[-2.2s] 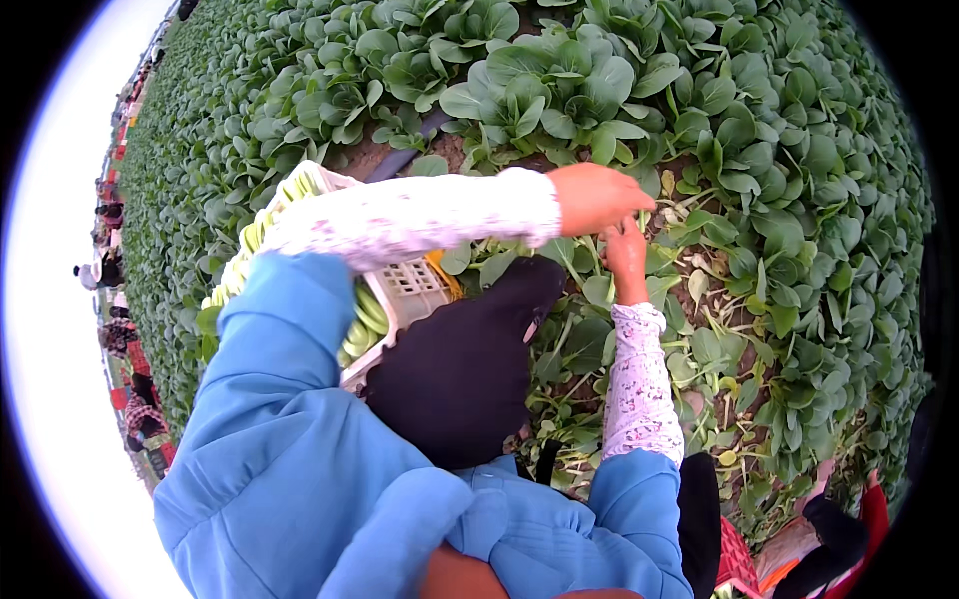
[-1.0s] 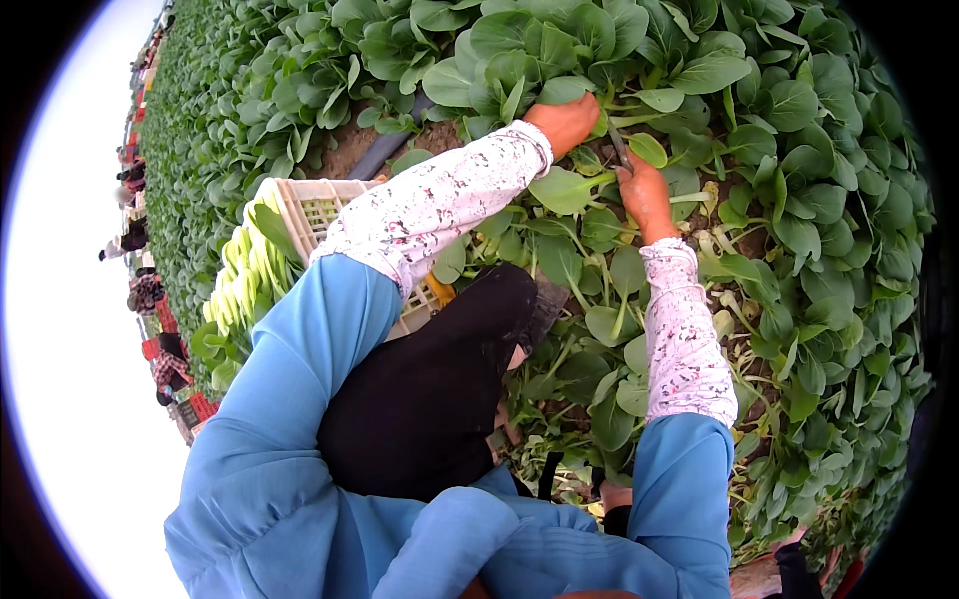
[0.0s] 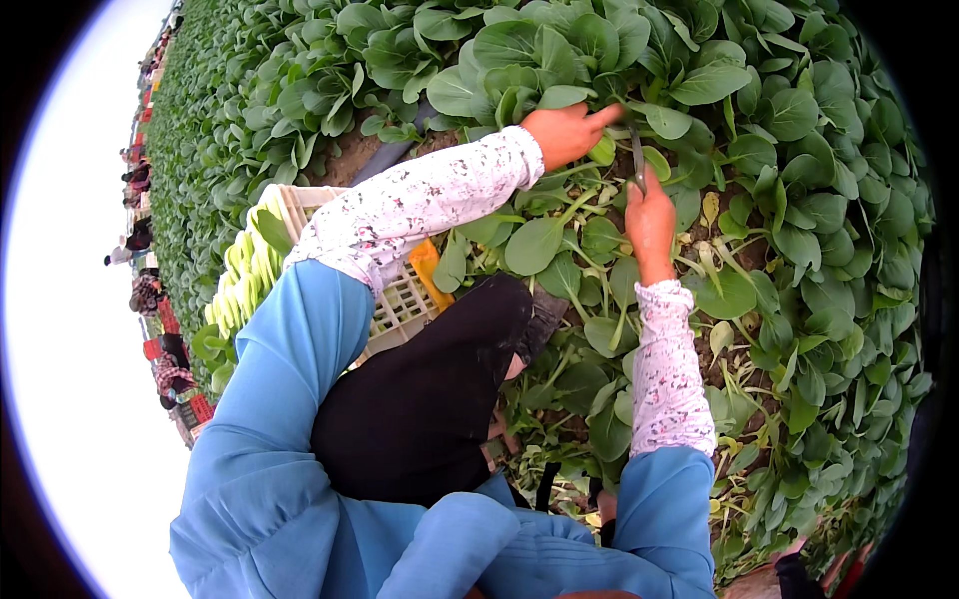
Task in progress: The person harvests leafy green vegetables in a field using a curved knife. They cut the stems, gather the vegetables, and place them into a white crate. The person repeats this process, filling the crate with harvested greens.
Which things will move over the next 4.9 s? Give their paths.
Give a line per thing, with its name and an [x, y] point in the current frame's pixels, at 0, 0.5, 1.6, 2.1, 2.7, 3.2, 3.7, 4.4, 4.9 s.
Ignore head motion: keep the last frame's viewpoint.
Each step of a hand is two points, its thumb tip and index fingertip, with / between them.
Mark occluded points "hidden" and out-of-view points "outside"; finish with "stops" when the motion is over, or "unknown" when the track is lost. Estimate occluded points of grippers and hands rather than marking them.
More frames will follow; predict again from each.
curved knife: [637, 157] [620, 154] [621, 132] [617, 128] [613, 126] [632, 157] [762, 215] [716, 517] [698, 508]
bunch of bok choy: [536, 72] [536, 75] [528, 71] [526, 75] [524, 79] [529, 90] [594, 170] [672, 511] [678, 478]
left hand: [579, 135]/[587, 129] [563, 140]/[574, 126] [547, 119]/[552, 111] [552, 123]/[555, 111] [555, 126]/[556, 106] [537, 133]/[553, 116] [558, 248]/[619, 250] [505, 511]/[540, 524] [525, 471]/[552, 477]
right hand: [630, 187]/[643, 168] [618, 179]/[625, 161] [623, 157]/[632, 135] [615, 149]/[620, 134] [612, 143]/[614, 127] [629, 183]/[646, 165] [705, 271]/[718, 237] [686, 494]/[691, 479] [669, 495]/[675, 479]

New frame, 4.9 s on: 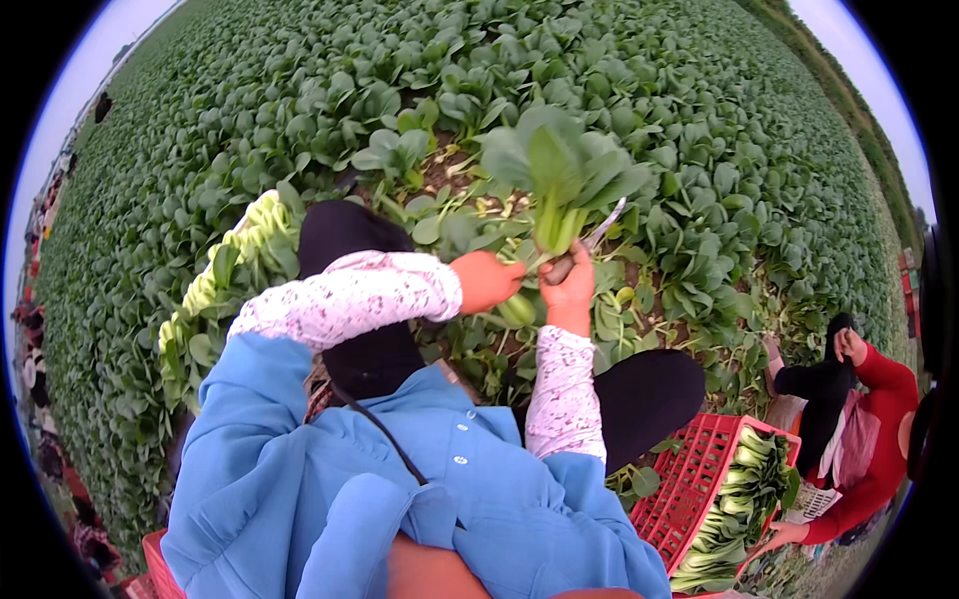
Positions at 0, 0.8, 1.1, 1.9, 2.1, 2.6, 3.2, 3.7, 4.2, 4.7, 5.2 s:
curved knife: [598, 234] [628, 228] [648, 231] [572, 213] [570, 215] [548, 254] [545, 249] [594, 197] [544, 168] [524, 183] [524, 189]
bunch of bok choy: [554, 195] [509, 248] [490, 266] [504, 273] [501, 277] [503, 286] [497, 279] [517, 276] [490, 271] [188, 329] [203, 336]
left hand: [492, 297]/[510, 284] [498, 289]/[508, 266] [501, 302]/[503, 272] [512, 295]/[501, 240] [512, 307]/[525, 268] [501, 316]/[517, 273] [496, 306]/[511, 267] [509, 303]/[520, 266] [468, 280]/[475, 242] [179, 321]/[186, 314] [181, 327]/[173, 334]
right hand: [576, 238]/[571, 233] [588, 241]/[589, 237] [602, 243]/[606, 239] [532, 248]/[545, 236] [538, 253]/[545, 242] [580, 272]/[577, 260] [573, 264]/[569, 250] [573, 246]/[573, 235] [533, 212]/[527, 205] [520, 222]/[516, 215] [524, 228]/[521, 222]

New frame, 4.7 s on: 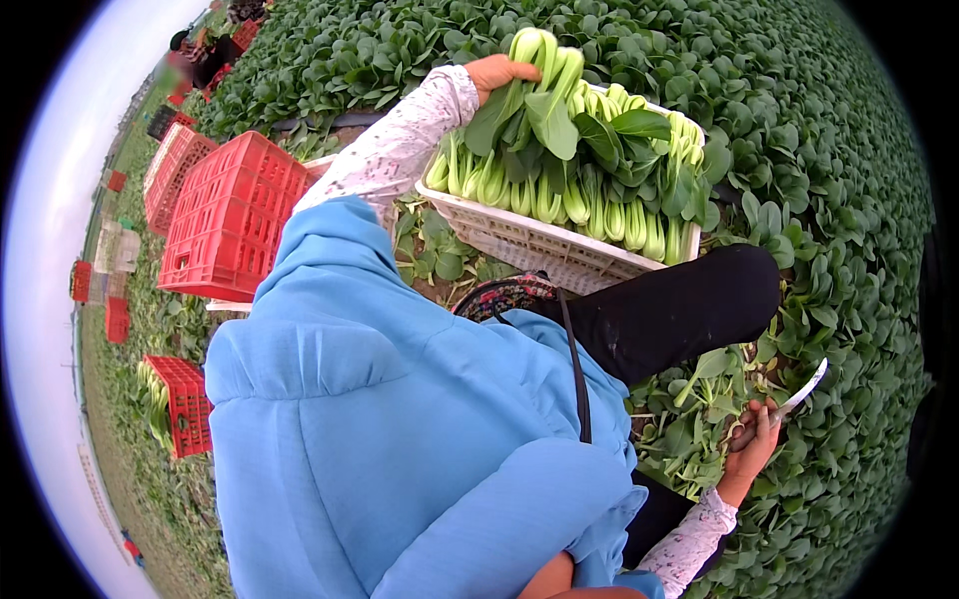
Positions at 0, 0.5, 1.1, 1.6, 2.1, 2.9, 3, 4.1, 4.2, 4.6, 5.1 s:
curved knife: [796, 397] [788, 396] [792, 400] [798, 344] [771, 304] [749, 287] [753, 280] hidden hidden hidden hidden
bunch of bok choy: [535, 93] [518, 104] [507, 109] hidden hidden hidden hidden hidden hidden hidden hidden
white crate of bok choy: [566, 180] [566, 180] [566, 180] [566, 180] [566, 180] [566, 180] [566, 180] [576, 171] [572, 180] [572, 176] [504, 170]
left hand: [541, 79]/[547, 83] [515, 76]/[496, 68] [537, 131]/[494, 98] [430, 168]/[397, 151] [345, 269]/[316, 254] [197, 515]/[202, 519] [159, 495]/[165, 498] [465, 132]/[457, 149] [467, 135]/[459, 152] [475, 132]/[469, 147] [384, 157]/[383, 158]
right hand: [764, 407]/[767, 398] [758, 409]/[760, 401] [764, 411]/[766, 405] [775, 349]/[771, 342] [756, 314]/[747, 319] [733, 299]/[722, 304] [739, 295]/[726, 300] [705, 225]/[701, 229] [705, 226]/[699, 226] [703, 216]/[704, 206] [653, 162]/[646, 155]

